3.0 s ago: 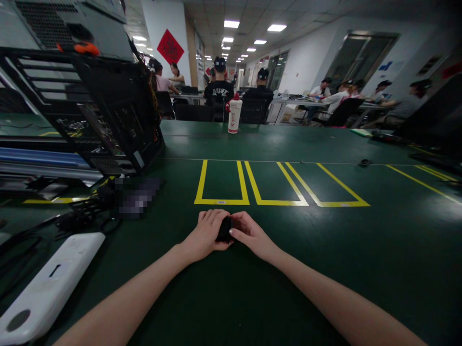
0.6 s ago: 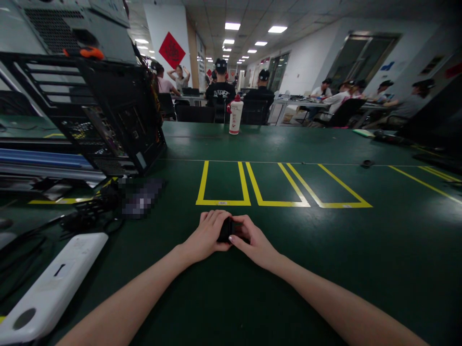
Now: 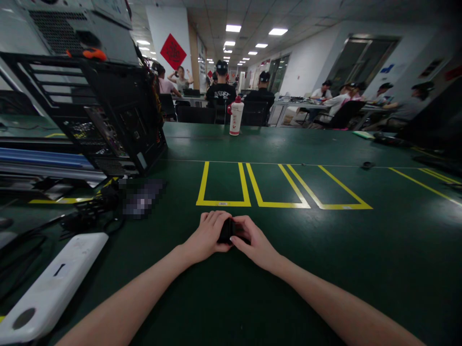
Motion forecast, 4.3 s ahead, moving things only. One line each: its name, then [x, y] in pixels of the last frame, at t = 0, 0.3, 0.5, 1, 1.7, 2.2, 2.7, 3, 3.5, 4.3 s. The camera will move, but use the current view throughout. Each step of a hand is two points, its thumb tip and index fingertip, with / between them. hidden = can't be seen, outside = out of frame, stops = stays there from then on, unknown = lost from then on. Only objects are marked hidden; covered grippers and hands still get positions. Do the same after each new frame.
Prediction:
right hand: [239, 240]/[237, 223] [239, 237]/[238, 226] [240, 237]/[236, 221] [239, 236]/[237, 222] [239, 237]/[236, 221] [239, 236]/[237, 222] [240, 236]/[237, 222] [239, 241]/[236, 225] [244, 227]/[245, 218] [235, 233]/[234, 221]

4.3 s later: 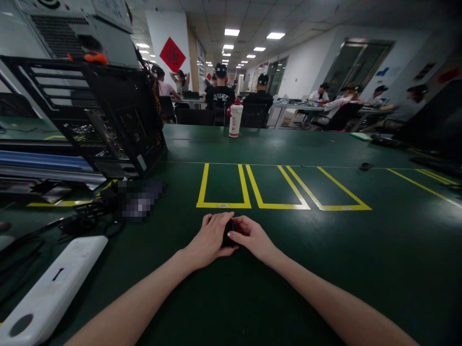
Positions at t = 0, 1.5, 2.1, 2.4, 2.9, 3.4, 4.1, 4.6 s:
left hand: [241, 249]/[242, 214] [241, 243]/[231, 226] [241, 243]/[231, 215] [241, 243]/[228, 202] [242, 247]/[235, 207] [243, 247]/[236, 202] [239, 247]/[243, 220] [242, 250]/[244, 221]

